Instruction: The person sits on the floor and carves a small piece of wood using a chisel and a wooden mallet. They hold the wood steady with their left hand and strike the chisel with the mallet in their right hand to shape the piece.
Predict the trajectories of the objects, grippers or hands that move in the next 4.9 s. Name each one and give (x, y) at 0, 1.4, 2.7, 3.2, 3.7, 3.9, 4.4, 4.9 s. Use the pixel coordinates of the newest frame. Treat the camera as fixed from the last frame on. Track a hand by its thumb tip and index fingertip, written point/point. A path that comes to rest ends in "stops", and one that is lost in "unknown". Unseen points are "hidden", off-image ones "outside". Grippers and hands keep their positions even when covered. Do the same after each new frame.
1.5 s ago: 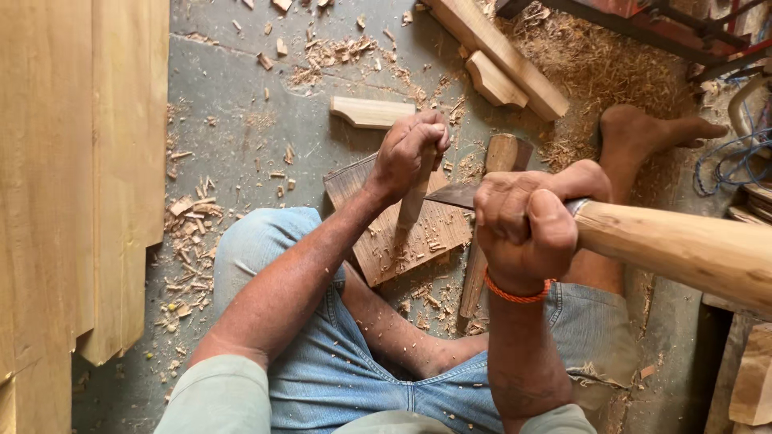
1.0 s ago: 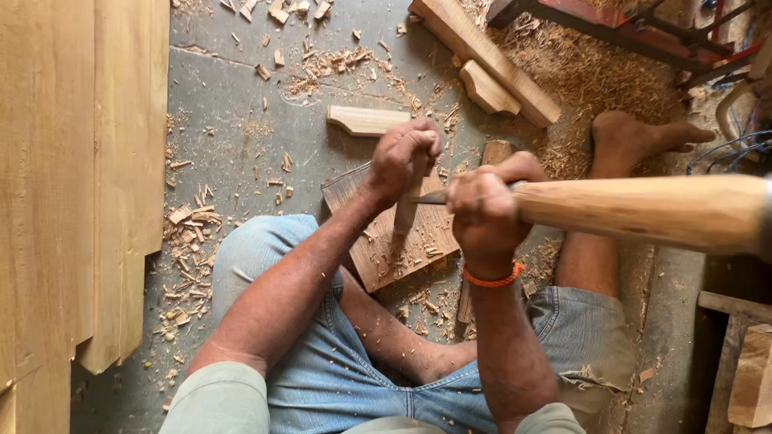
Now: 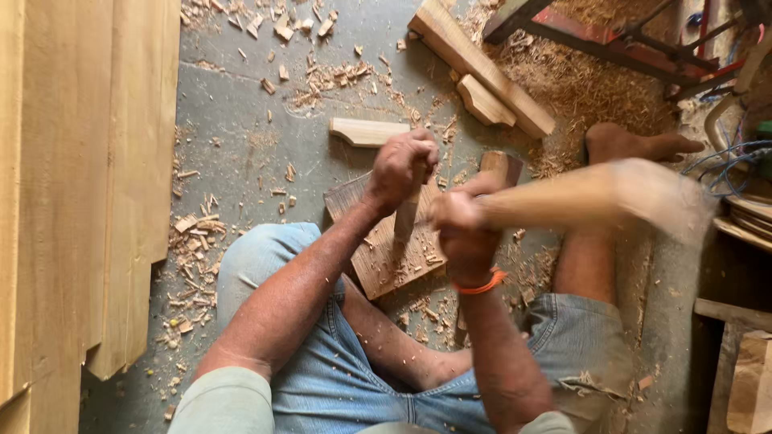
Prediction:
chisel with long wooden handle: (543, 203) (635, 258) (543, 241) (517, 238) (602, 211) (618, 213) (591, 198) (628, 208)
longer shaped wood piece with tenon: (409, 205) (403, 195) (391, 178) (405, 180) (425, 201) stops
left hand: (422, 140)/(429, 160) (414, 134)/(418, 151) (369, 117)/(380, 123) (395, 123)/(402, 130) (432, 138)/(432, 161) (426, 140)/(428, 161) (435, 145)/(429, 166) (432, 146)/(429, 168)
right hand: (480, 201)/(481, 209) (529, 232)/(524, 239) (484, 227)/(490, 233) (466, 230)/(472, 238) (513, 181)/(524, 184) (525, 189)/(535, 191) (522, 177)/(533, 182) (528, 180)/(536, 178)

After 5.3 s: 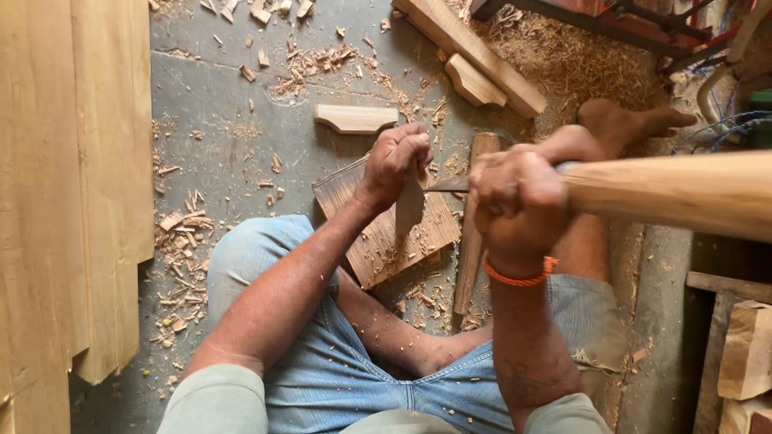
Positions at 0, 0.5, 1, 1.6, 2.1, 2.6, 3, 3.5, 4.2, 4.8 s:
chisel with long wooden handle: (621, 190) (563, 184) (624, 193) (560, 190) (609, 190) (598, 205) (533, 179) (457, 221) (473, 216) (499, 210)
longer shaped wood piece with tenon: (410, 193) (410, 198) (410, 193) (411, 197) (409, 189) (407, 186) (394, 175) (392, 186) (410, 182) (442, 190)
left hand: (420, 140)/(419, 163) (418, 134)/(416, 157) (413, 137)/(412, 157) (411, 132)/(414, 157) (409, 132)/(414, 155) (407, 129)/(406, 151) (373, 110)/(375, 125) (366, 103)/(379, 119) (384, 109)/(407, 120) (452, 232)/(471, 211)
right hand: (496, 164)/(494, 193) (520, 167)/(527, 180) (515, 170)/(512, 193) (529, 170)/(522, 183) (512, 178)/(513, 198) (507, 195)/(509, 217) (481, 188)/(482, 194) (420, 242)/(418, 235) (432, 234)/(431, 232) (470, 217)/(467, 226)

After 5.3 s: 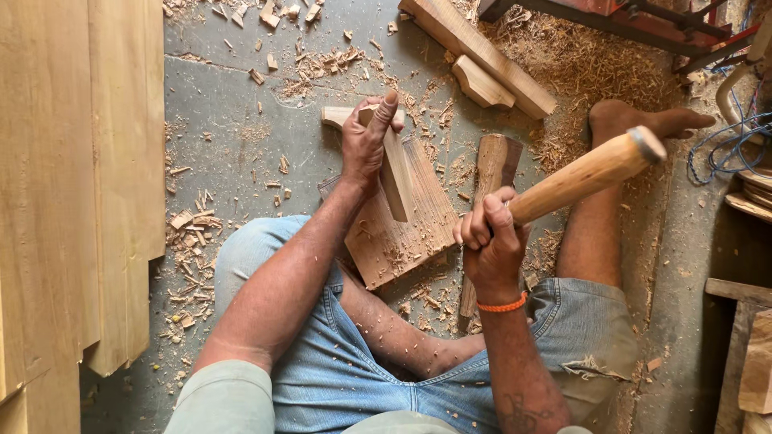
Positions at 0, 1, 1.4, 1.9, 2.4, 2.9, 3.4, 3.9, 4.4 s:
chisel with long wooden handle: (549, 194) (573, 173) (562, 181) (542, 182) (555, 181) (511, 174) (568, 194) (522, 170) (569, 164)
left hand: (394, 96)/(395, 103) (378, 112)/(384, 122) (378, 113)/(386, 125) (379, 108)/(387, 119) (384, 110)/(389, 121) (388, 107)/(391, 117) (383, 111)/(387, 125) (387, 108)/(388, 119) (388, 112)/(392, 123)
right hand: (494, 198)/(494, 208) (486, 154)/(493, 164) (471, 157)/(470, 182) (477, 162)/(476, 173) (470, 166)/(473, 172) (457, 162)/(462, 165) (473, 169)/(476, 172) (469, 158)/(465, 164) (477, 161)/(480, 170)

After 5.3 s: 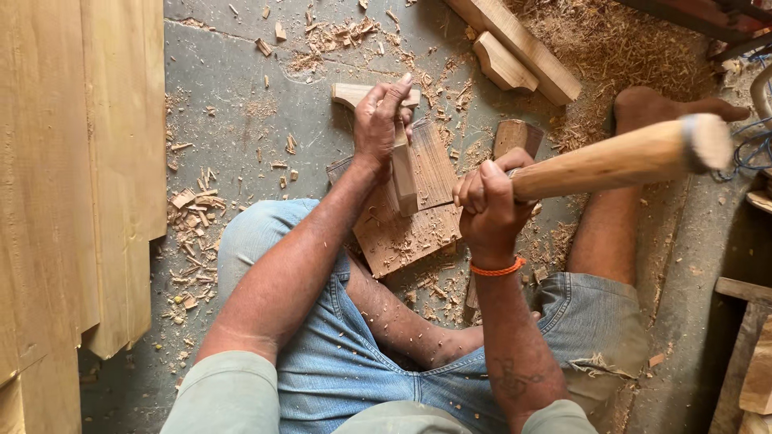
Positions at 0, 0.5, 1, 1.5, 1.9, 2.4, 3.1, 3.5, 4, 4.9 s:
chisel with long wooden handle: (561, 175) (532, 192) (521, 187) (568, 211) (586, 226) (553, 205) (508, 167) (500, 175) (548, 187) (507, 222)
longer shaped wood piece with tenon: (402, 165) (398, 162) (398, 163) (400, 164) (397, 167) (402, 160) (402, 171) (403, 162) (402, 163) (355, 135)
left hand: (405, 83)/(407, 95) (415, 91)/(405, 102) (415, 94)/(407, 103) (422, 100)/(412, 109) (424, 100)/(411, 110) (419, 89)/(410, 99) (428, 96)/(416, 106) (424, 93)/(414, 98) (430, 99)/(417, 110) (370, 54)/(363, 65)
right hand: (487, 166)/(497, 174) (430, 179)/(458, 159) (439, 176)/(454, 170) (461, 184)/(466, 187) (460, 193)/(475, 187) (449, 179)/(456, 184) (465, 158)/(474, 164) (450, 170)/(458, 175) (481, 180)/(490, 188) (464, 211)/(473, 217)

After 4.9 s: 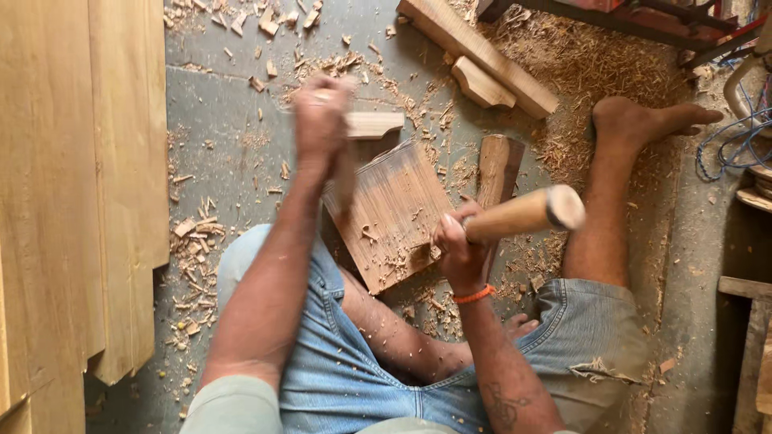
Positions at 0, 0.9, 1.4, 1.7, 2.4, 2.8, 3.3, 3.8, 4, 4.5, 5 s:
chisel with long wooden handle: (492, 224) (517, 231) (523, 249) (514, 242) (559, 181) (572, 166) (564, 166) (533, 180) (553, 178) (474, 189) (611, 207)
longer shaped wood piece with tenon: (341, 154) (274, 117) (268, 118) stops
short wood block with curved corners: (482, 83) (482, 83) (486, 87) (465, 114) (400, 181) (404, 181) (401, 185) (401, 183) (399, 185) (399, 189) (410, 186)
pale wood block with curved corners: (364, 124) (341, 110) (324, 109) stops
left hand: (350, 80)/(344, 91) (343, 129)/(338, 106) (449, 78)/(468, 59) (447, 119)/(444, 99) (403, 134)/(415, 149) (412, 139)/(421, 155) (411, 139)/(420, 157) (410, 132)/(416, 148) (409, 138)/(418, 159) (411, 134)/(420, 153) (425, 144)/(422, 158)
right hand: (450, 217)/(459, 222) (472, 221)/(475, 229) (482, 226)/(483, 234) (473, 224)/(475, 232) (488, 180)/(497, 184) (490, 146)/(491, 158) (462, 165)/(471, 172) (472, 160)/(479, 166) (468, 174)/(448, 193) (431, 181)/(434, 192) (516, 180)/(526, 181)

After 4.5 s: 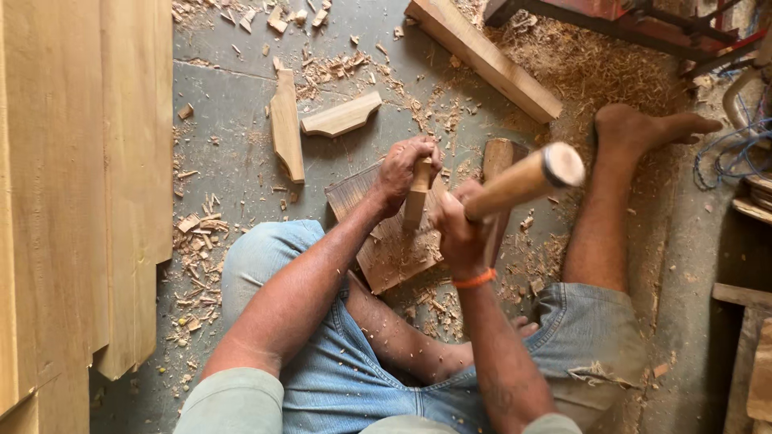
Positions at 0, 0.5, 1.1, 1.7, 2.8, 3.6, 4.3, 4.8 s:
chisel with long wooden handle: (495, 197) (638, 222) (603, 222) (549, 185) (596, 203) (630, 214) (593, 211) (619, 225)
short wood block with curved corners: (417, 193) (432, 190) (435, 189) (432, 194) (433, 195) (432, 192) (433, 188) (428, 192)
left hand: (430, 139)/(438, 157) (445, 150)/(441, 162) (443, 146)/(441, 159) (447, 152)/(445, 164) (446, 154)/(443, 167) (445, 155)/(443, 167) (443, 152)/(441, 164) (435, 145)/(433, 157)
right hand: (452, 187)/(454, 197) (543, 191)/(553, 193) (522, 182)/(519, 189) (499, 172)/(506, 181) (525, 177)/(529, 190) (527, 178)/(523, 199) (514, 192)/(517, 198) (520, 197)/(527, 201)

